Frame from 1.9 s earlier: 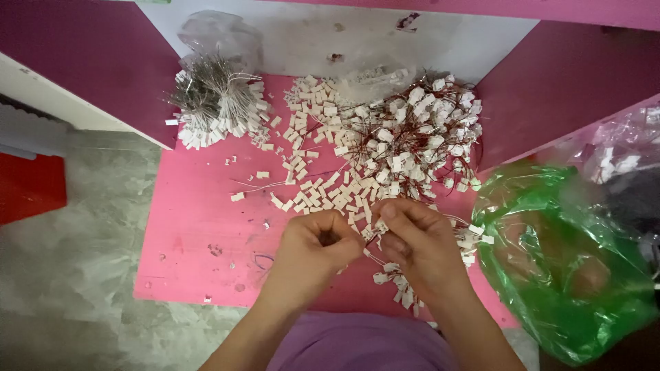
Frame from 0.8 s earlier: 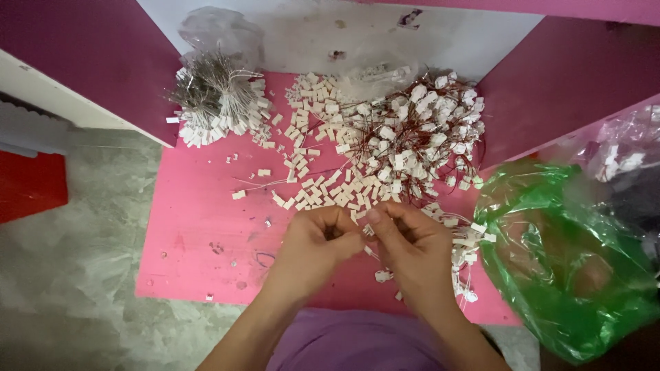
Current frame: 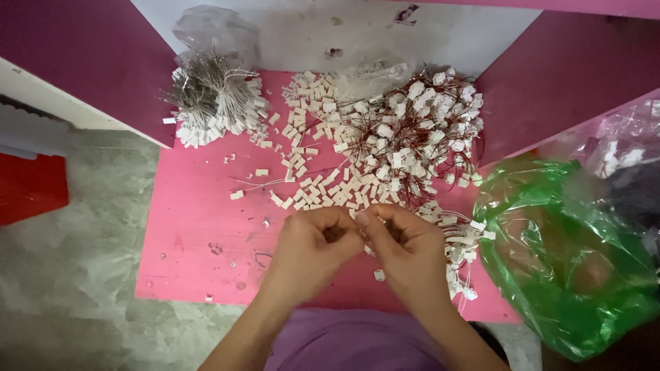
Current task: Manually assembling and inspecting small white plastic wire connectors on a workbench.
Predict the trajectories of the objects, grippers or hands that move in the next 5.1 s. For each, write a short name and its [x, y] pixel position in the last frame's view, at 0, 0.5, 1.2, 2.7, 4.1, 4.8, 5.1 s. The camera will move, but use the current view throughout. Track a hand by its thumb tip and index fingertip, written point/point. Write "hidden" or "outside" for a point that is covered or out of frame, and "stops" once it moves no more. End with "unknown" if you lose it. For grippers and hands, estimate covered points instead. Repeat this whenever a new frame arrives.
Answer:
left hand: [354, 238]/[353, 244] [349, 235]/[354, 230] [356, 236]/[356, 231] [357, 237]/[357, 227] [352, 241]/[356, 233] [352, 232]/[354, 225] [354, 230]/[356, 227]

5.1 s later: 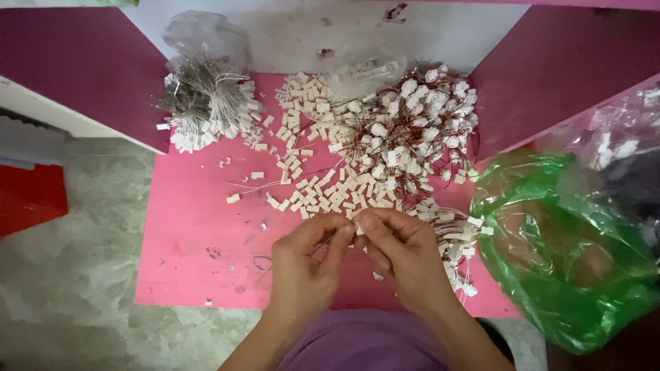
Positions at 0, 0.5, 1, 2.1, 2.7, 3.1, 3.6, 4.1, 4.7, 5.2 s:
bundle of white wires with connectors: [190, 114] [190, 114] [190, 114] [190, 114] [190, 114] [190, 114] [190, 114] [190, 114] [190, 114] [178, 95]
white connector with red and white wires: [358, 229] [362, 227] [358, 230] [362, 234] [376, 231] [356, 240] [358, 235] [360, 238] [404, 238] hidden
left hand: [347, 229]/[349, 226] [349, 232]/[353, 228] [347, 232]/[347, 225] [349, 239]/[357, 228] [329, 251]/[323, 249] [352, 239]/[354, 231] [347, 243]/[349, 228] [351, 249]/[349, 231] [314, 215]/[314, 209] [201, 104]/[151, 90]
right hand: [369, 220]/[356, 220] [376, 216]/[361, 222] [369, 217]/[356, 224] [372, 220]/[359, 232] [384, 229]/[379, 231] [365, 239]/[355, 243] [374, 232]/[369, 226] [374, 233]/[372, 231] [414, 235]/[413, 238] [454, 210]/[460, 216]

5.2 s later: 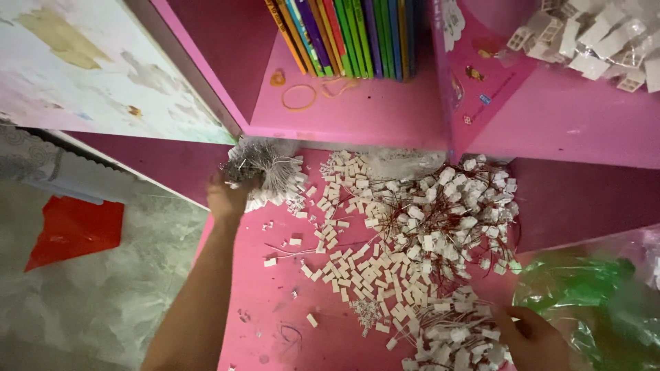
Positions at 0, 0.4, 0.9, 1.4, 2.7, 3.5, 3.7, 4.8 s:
bundle of white wires with connectors: [241, 179] [219, 222] [360, 349] outside outside outside outside outside
thin yellow rubber band: hidden hidden [359, 307] [369, 333] [340, 317] hidden hidden [269, 301]
left hand: [256, 178]/[217, 165] [214, 194]/[202, 195] [353, 301]/[326, 246] [356, 335]/[354, 327] [344, 315]/[343, 314] [349, 327]/[351, 335] [355, 324]/[353, 336] [272, 304]/[268, 302]
right hand: [496, 311]/[502, 316] [472, 297]/[467, 298] [357, 332]/[358, 326] [357, 345]/[352, 327] outside outside outside [434, 339]/[437, 345]

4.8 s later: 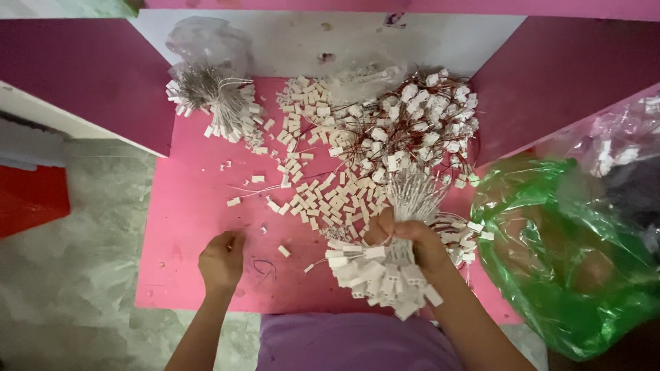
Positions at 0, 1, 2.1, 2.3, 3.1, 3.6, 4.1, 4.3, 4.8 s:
bundle of white wires with connectors: [397, 245] [406, 250] [414, 239] [432, 229] [364, 252] [314, 250] [200, 224] [228, 210] [236, 204]
thin yellow rubber band: [239, 232] [225, 241] [225, 241] [225, 241] [225, 241] [225, 241] hidden hidden hidden
left hand: [243, 236]/[239, 236] [347, 279]/[351, 248] [321, 240]/[326, 242] [322, 256]/[315, 247] [359, 273]/[344, 230] [320, 244]/[320, 225] [219, 207]/[208, 221] [248, 191]/[208, 186] [237, 181]/[204, 161]
right hand: [400, 232]/[402, 239] [395, 237]/[388, 234] [412, 230]/[409, 235] [427, 204]/[419, 213] [343, 244]/[343, 242] [289, 250]/[309, 248] [373, 206]/[365, 212] [368, 209]/[361, 210] [403, 172]/[404, 172]

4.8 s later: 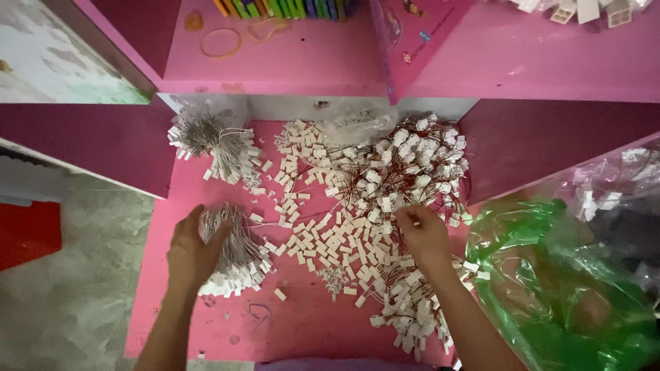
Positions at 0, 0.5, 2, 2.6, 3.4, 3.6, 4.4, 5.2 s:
white plug with red wires: hidden [395, 226] [335, 294] [320, 347] [311, 353] [312, 354] hidden [304, 353]
small white connector housing: hidden hidden hidden [366, 282] [365, 278] [370, 274] [376, 290] [357, 293]
left hand: [233, 226]/[201, 206] [313, 255]/[315, 250] [329, 247]/[342, 248] [355, 289]/[366, 302] [344, 304]/[350, 316] [341, 307]/[348, 318] [351, 319]/[349, 331] [346, 310]/[345, 324]
right hand: [396, 215]/[397, 213] [383, 228]/[381, 245] [340, 295]/[336, 299] [374, 271]/[366, 271] [383, 280]/[368, 260] [386, 282]/[374, 267] [385, 277]/[377, 274] [366, 288]/[359, 294]

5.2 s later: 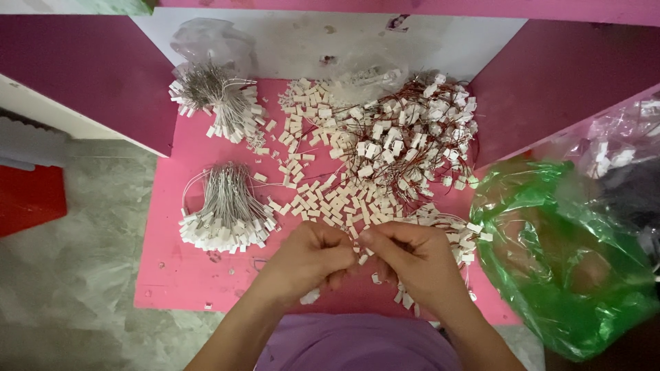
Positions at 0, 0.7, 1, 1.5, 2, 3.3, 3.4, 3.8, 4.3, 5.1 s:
white plug with red wires: [310, 295] hidden hidden hidden hidden [340, 246] [328, 237] [348, 251] [339, 255] [352, 248]
small white connector housing: [363, 241] [365, 241] [364, 238] [365, 236] [370, 230] [368, 230] [382, 224] [383, 228] [367, 230] [360, 227]
left hand: [352, 256]/[350, 270] [348, 250]/[353, 260] [352, 245]/[348, 257] [349, 238]/[351, 245] [353, 243]/[354, 233] [339, 221]/[339, 216] [323, 217]/[323, 221] [315, 232]/[314, 224] [323, 241]/[321, 228] [355, 222]/[353, 220]
right hand: [372, 235]/[364, 242] [374, 225]/[360, 230] [367, 225]/[358, 237] [372, 222]/[361, 233] [382, 217]/[370, 232] [377, 217]/[367, 222] [390, 215]/[378, 223] [386, 216]/[380, 225] [368, 223]/[359, 226] [366, 219]/[353, 219]

